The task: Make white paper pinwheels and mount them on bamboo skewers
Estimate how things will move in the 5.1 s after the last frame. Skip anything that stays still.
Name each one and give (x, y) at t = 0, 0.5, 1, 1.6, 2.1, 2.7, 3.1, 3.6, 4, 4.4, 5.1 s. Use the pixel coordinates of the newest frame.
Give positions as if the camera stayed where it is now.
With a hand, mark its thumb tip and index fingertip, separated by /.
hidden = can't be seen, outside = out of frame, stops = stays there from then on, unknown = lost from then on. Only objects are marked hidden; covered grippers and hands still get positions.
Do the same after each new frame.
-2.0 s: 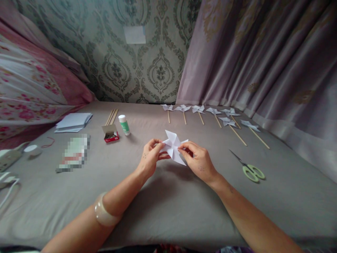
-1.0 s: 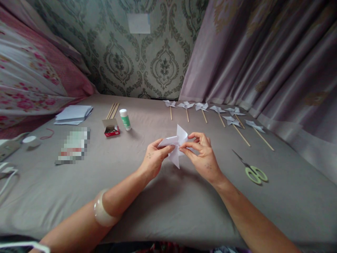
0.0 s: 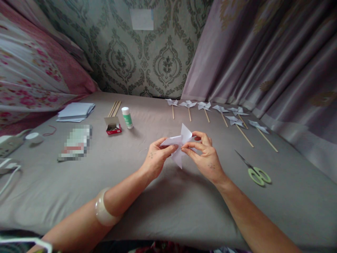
white paper pinwheel: (180, 144) (180, 144) (180, 144) (180, 144) (181, 144) (180, 149) (179, 150) stops
left hand: (180, 147)/(178, 144) (180, 147)/(179, 144) (182, 148)/(181, 145) (184, 149)/(183, 143) (183, 148)/(182, 143) (183, 152)/(182, 148) (182, 152)/(181, 150) (182, 152)/(181, 150) (181, 152)/(180, 149) (181, 153)/(179, 151) (181, 153)/(179, 152)
right hand: (183, 147)/(182, 148) (183, 147)/(181, 148) (182, 147)/(181, 147) (182, 146)/(182, 147) (181, 146)/(186, 137) (180, 149)/(179, 147) (179, 150)/(178, 148) (180, 150)/(178, 148) (179, 151)/(178, 149) stops

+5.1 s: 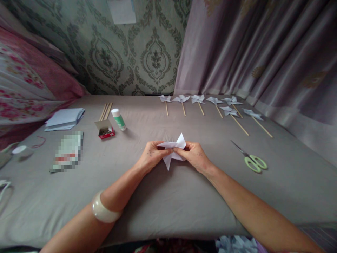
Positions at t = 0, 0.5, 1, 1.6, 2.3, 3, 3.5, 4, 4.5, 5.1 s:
white paper pinwheel: (173, 149) (173, 149) (173, 148) (175, 139) (176, 147) (176, 148) (172, 140) (172, 139) (178, 142) (176, 147)
left hand: (176, 150)/(175, 149) (176, 151)/(174, 149) (176, 149)/(174, 147) (173, 143)/(170, 143) (171, 149)/(175, 144) (171, 149)/(176, 146) (172, 141)/(172, 142) (169, 140)/(170, 141) (166, 142)/(167, 140) (105, 105)/(107, 108)
right hand: (173, 149)/(172, 149) (173, 149)/(172, 149) (173, 148)/(173, 147) (178, 143)/(184, 127) (184, 144)/(178, 144) (180, 146)/(177, 146) (189, 134)/(187, 127) (183, 134)/(180, 140) (181, 141)/(181, 139) (196, 132)/(194, 136)

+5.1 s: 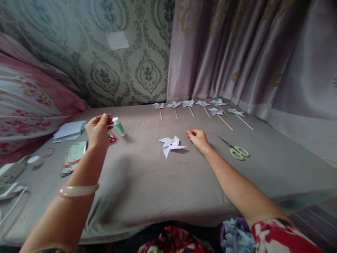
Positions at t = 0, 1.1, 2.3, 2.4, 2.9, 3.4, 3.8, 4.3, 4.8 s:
bamboo skewer: (104, 122) (104, 122) (85, 111) (83, 109) (119, 96) (171, 123) (174, 133) (159, 165) (151, 163)
left hand: (109, 115)/(110, 117) (97, 130)/(97, 130) unknown
right hand: (187, 131)/(186, 136) (184, 138)/(186, 140) (183, 136)/(184, 139) (183, 136)/(184, 139) (184, 134)/(183, 137) (182, 125)/(179, 128) (174, 131)/(173, 136) (156, 161)/(157, 164) (181, 130)/(182, 136)

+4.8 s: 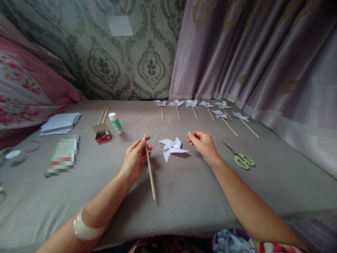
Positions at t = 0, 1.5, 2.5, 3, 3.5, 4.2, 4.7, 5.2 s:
white paper pinwheel: (173, 148) (180, 141) (186, 148) (188, 151) (185, 152) stops
bamboo skewer: (150, 167) (152, 169) (158, 171) (163, 173) stops
left hand: (149, 137)/(150, 138) (154, 140)/(160, 138) (167, 148)/(168, 148) (177, 156)/(175, 153) (177, 159)/(176, 155) (177, 159)/(177, 154) (177, 159)/(177, 155) (175, 158)/(176, 154)
right hand: (185, 133)/(185, 139) (181, 140)/(179, 140) (182, 146)/(183, 150) (183, 149)/(184, 149) (180, 151)/(183, 150) (179, 150)/(181, 149) (180, 148)/(180, 148) (178, 149)/(182, 151)

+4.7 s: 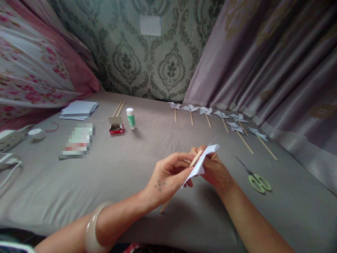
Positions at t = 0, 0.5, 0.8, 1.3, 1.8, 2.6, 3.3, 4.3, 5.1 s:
white paper pinwheel: (202, 162) (202, 161) (202, 161) (202, 162) (194, 151) (200, 143) (207, 139) (209, 139) (221, 145)
bamboo skewer: (181, 181) (181, 180) (180, 180) (180, 181) (177, 181) (183, 170) (189, 165) (190, 164) (198, 160)
left hand: (200, 169)/(196, 163) (197, 168)/(195, 163) (197, 168)/(196, 163) (199, 169)/(196, 163) (196, 165)/(192, 162) (199, 153)/(198, 157) (200, 162)/(198, 158) (201, 162)/(199, 160) (205, 166)/(205, 166)
right hand: (201, 158)/(199, 157) (200, 158)/(201, 160) (199, 158)/(200, 158) (200, 158)/(199, 159) (197, 152)/(194, 151) (200, 143)/(197, 143) (207, 139)/(206, 139) (208, 140)/(206, 138) (217, 143)/(213, 137)

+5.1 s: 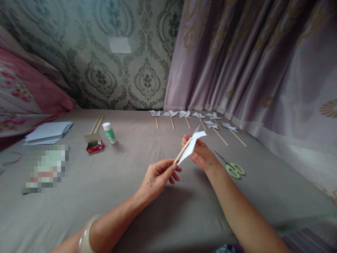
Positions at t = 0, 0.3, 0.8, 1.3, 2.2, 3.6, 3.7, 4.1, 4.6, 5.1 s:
white paper pinwheel: (192, 144) (182, 137) (165, 132) (169, 134) (173, 135) (180, 138) (182, 139) (168, 131) stops
bamboo skewer: (175, 162) (170, 161) (160, 159) (162, 160) (164, 161) (168, 162) (169, 163) (160, 157) stops
left hand: (180, 166)/(182, 166) (174, 160)/(177, 159) (166, 155)/(166, 153) (167, 157)/(168, 155) (168, 158)/(170, 157) (172, 161)/(174, 160) (173, 161)/(175, 161) (165, 155)/(167, 154) stops
right hand: (188, 143)/(186, 138) (193, 137)/(184, 139) (180, 143)/(177, 139) (187, 144)/(182, 135) (194, 147)/(185, 149) (201, 143)/(191, 126) (202, 143)/(191, 127) (187, 156)/(172, 158) (180, 151)/(169, 152) (184, 143)/(175, 141)

